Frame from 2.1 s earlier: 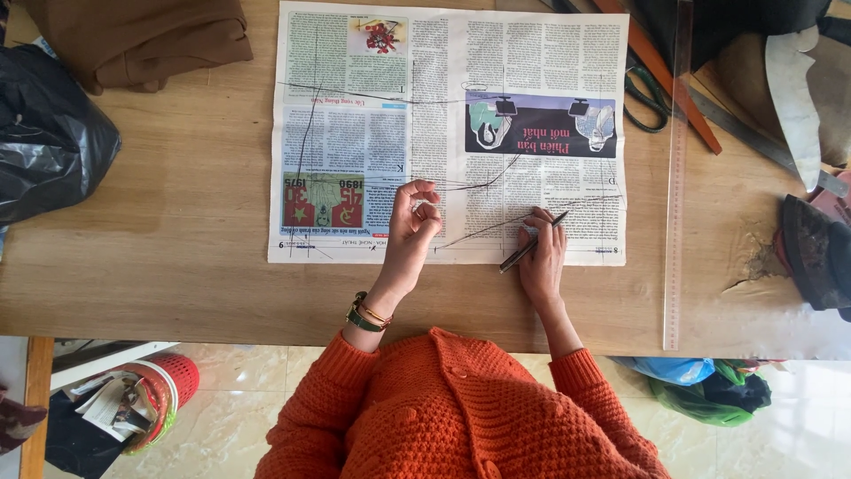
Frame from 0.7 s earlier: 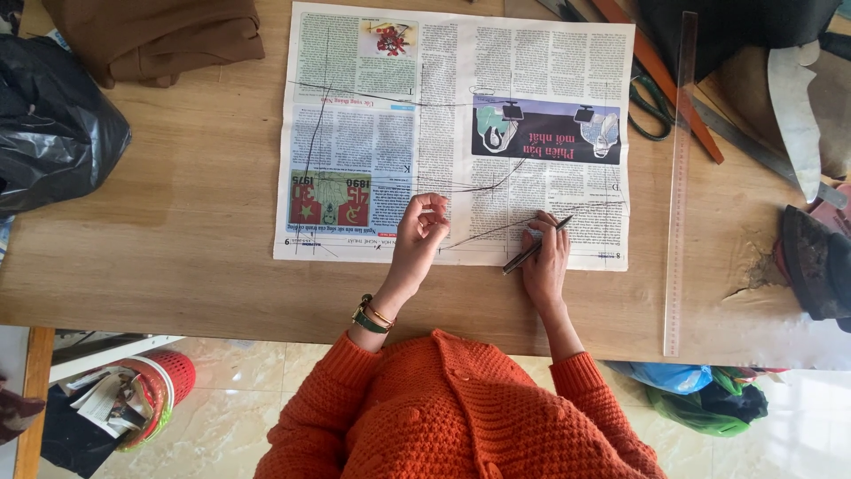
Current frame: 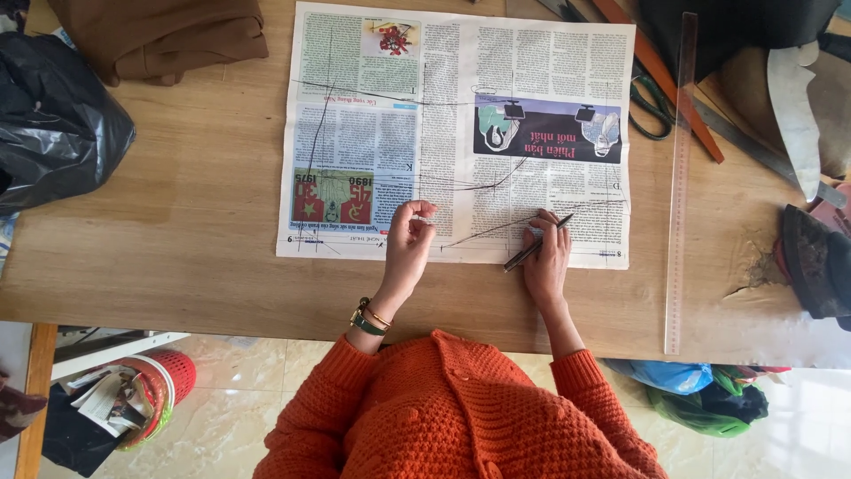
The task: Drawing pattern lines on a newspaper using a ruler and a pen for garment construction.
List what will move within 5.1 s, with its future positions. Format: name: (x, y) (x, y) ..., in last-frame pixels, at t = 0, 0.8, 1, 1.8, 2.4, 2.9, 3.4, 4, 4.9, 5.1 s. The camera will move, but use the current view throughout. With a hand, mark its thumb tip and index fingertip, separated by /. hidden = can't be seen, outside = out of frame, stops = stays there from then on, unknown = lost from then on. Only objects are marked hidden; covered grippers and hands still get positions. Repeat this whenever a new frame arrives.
left hand: (431, 228)/(434, 208) (449, 258)/(446, 217) (448, 261)/(444, 220) (445, 260)/(443, 219) (446, 260)/(443, 219) (444, 260)/(442, 221) (442, 260)/(439, 220) (442, 260)/(439, 223) (448, 254)/(438, 222) (449, 254)/(437, 222)

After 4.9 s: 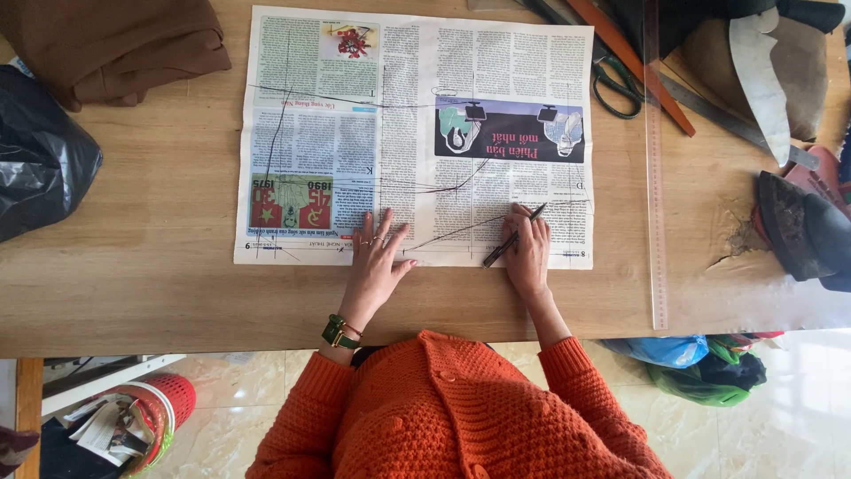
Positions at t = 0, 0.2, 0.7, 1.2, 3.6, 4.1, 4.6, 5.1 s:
black pen: (515, 236) (513, 236) (513, 235) (514, 236) (514, 228) (514, 230) (520, 230) (629, 209)
right hand: (506, 224)/(508, 222) (504, 227)/(506, 224) (505, 227)/(506, 223) (506, 226)/(507, 222) (508, 218)/(512, 215) (510, 218)/(513, 216) (516, 226)/(514, 215) (610, 197)/(624, 189)

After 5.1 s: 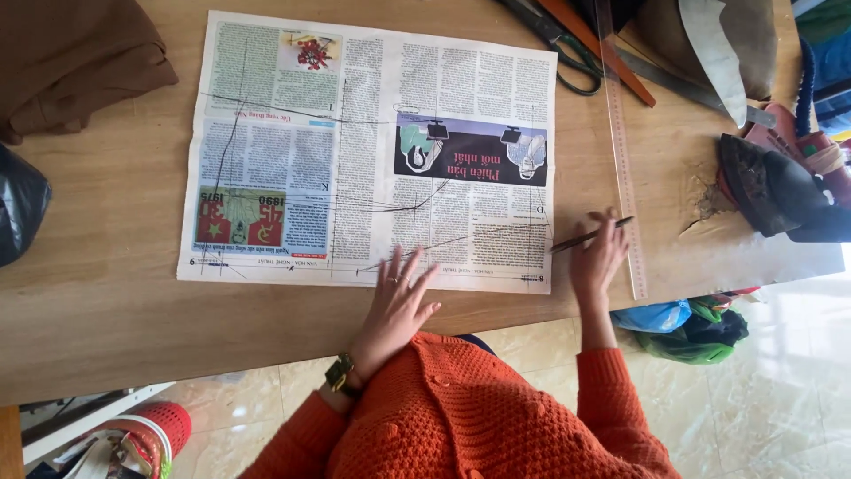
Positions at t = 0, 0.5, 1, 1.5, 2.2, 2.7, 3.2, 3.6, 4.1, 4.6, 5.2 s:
black pen: (592, 236) (614, 240) (616, 245) (618, 247) (625, 247) (625, 249) (630, 257) (590, 230) (575, 185) (610, 178) (600, 171)
long clear plastic ruler: (620, 137) (620, 137) (616, 156) (617, 158) (623, 161) (626, 164) (630, 162) (468, 172) (414, 178) (419, 164) (414, 155)
left hand: (436, 300)/(433, 267) (437, 278)/(422, 234) (437, 278)/(422, 233) (437, 278)/(423, 233) (440, 276)/(426, 231) (440, 276)/(426, 230) (443, 275)/(429, 226) (439, 241)/(414, 197) (377, 189)/(373, 183) (379, 175)/(368, 168) (378, 172)/(367, 161)
right hand: (574, 222)/(588, 215) (604, 228)/(620, 222) (611, 234)/(619, 235) (614, 233)/(621, 236) (616, 230)/(629, 240) (616, 231)/(628, 241) (620, 233)/(630, 249) (562, 212)/(582, 221) (560, 169)/(570, 162) (610, 164)/(601, 165) (594, 156)/(592, 168)

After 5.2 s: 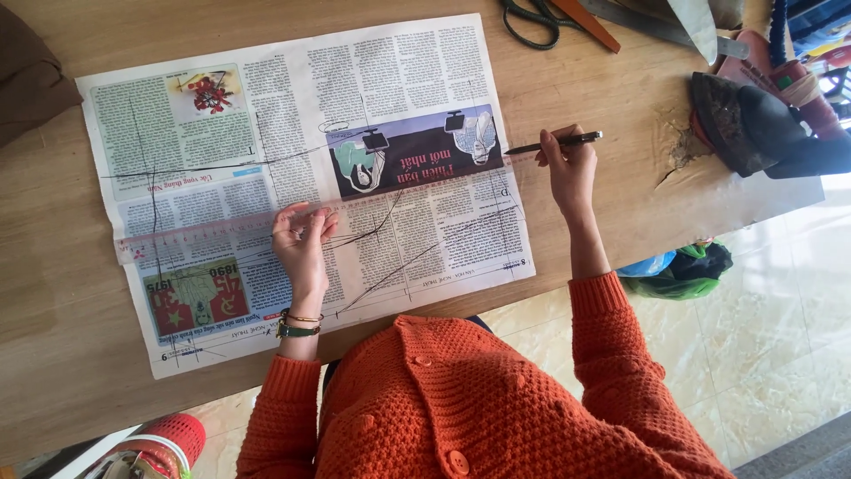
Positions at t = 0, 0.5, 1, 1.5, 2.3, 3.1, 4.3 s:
black pen: (553, 144) (524, 142) (527, 138) (513, 144) (501, 147) (518, 158) (518, 162)
long clear plastic ruler: (346, 202) (336, 207) (334, 207) (334, 205) (335, 195) (331, 187) (333, 196)
left hand: (320, 213)/(305, 204) (322, 213)/(307, 205) (323, 214)/(306, 203) (321, 212)/(306, 202) (318, 204)/(304, 194) (316, 194)/(301, 185) (311, 199)/(292, 192)
right hand: (543, 131)/(544, 142) (508, 135)/(516, 142) (512, 134)/(522, 139) (497, 139)/(505, 144) (477, 149)/(484, 150) (504, 149)/(505, 153) (521, 153)/(514, 157)

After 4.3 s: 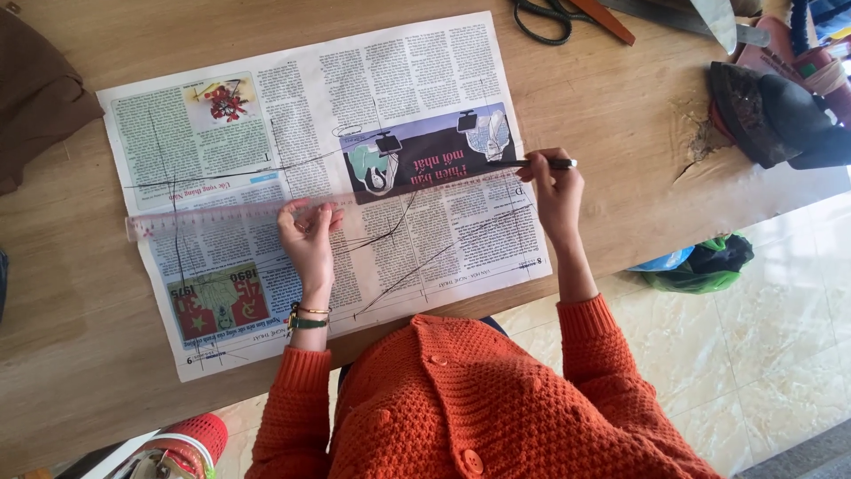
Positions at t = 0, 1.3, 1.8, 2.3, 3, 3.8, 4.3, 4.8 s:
black pen: (533, 164) (456, 174) (489, 161) (583, 161) (545, 152) (510, 155) (503, 158) (575, 164)
long clear plastic ruler: (348, 204) (343, 182) (344, 185) (368, 216) (365, 215) (358, 215) (360, 213) (367, 214)
left hand: (327, 207)/(307, 200) (323, 184)/(303, 178) (322, 187)/(303, 183) (336, 225)/(326, 217) (344, 221)/(330, 213) stops
right hand: (536, 155)/(529, 159) (457, 167)/(456, 172) (492, 155)/(484, 157) (597, 152)/(587, 155) (547, 139)/(547, 149) (507, 144)/(509, 148) (501, 148)/(503, 153) (582, 153)/(578, 158)

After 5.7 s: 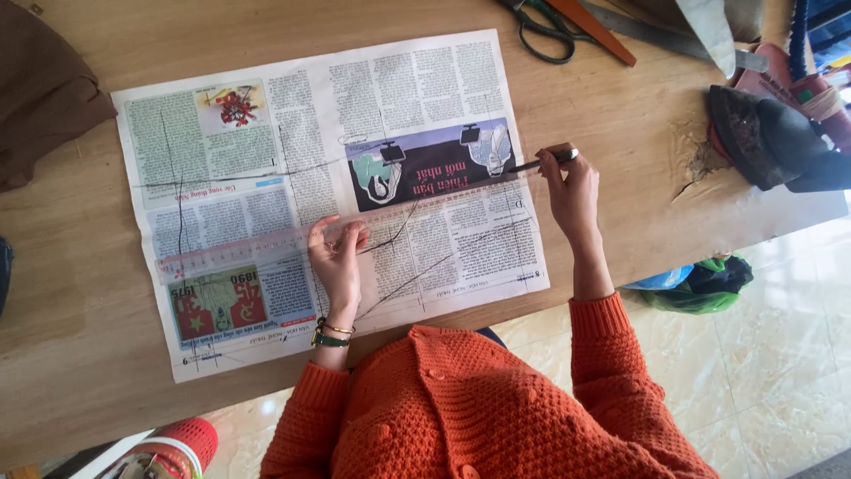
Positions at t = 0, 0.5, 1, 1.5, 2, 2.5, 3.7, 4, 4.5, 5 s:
black pen: (541, 162) (531, 163) (531, 163) (499, 173) (532, 190) (507, 273) (622, 211) (605, 213) (553, 207) (552, 206)
long clear plastic ruler: (370, 220) (367, 221) (366, 217) (364, 205) (366, 208) (415, 277) (576, 164) (577, 174) stops
left hand: (355, 226)/(338, 218) (355, 223)/(338, 215) (355, 219)/(337, 210) (350, 205)/(336, 195) (348, 210)/(334, 197) (382, 273)/(374, 258) (433, 323)/(410, 272) stops
right hand: (545, 153)/(540, 159) (534, 151)/(532, 156) (530, 152)/(528, 159) (499, 164)/(496, 169) (533, 187)/(524, 172) (457, 296)/(456, 265) (575, 185)/(594, 174) (557, 191)/(575, 174) (509, 187)/(528, 173) (515, 183)/(530, 168)

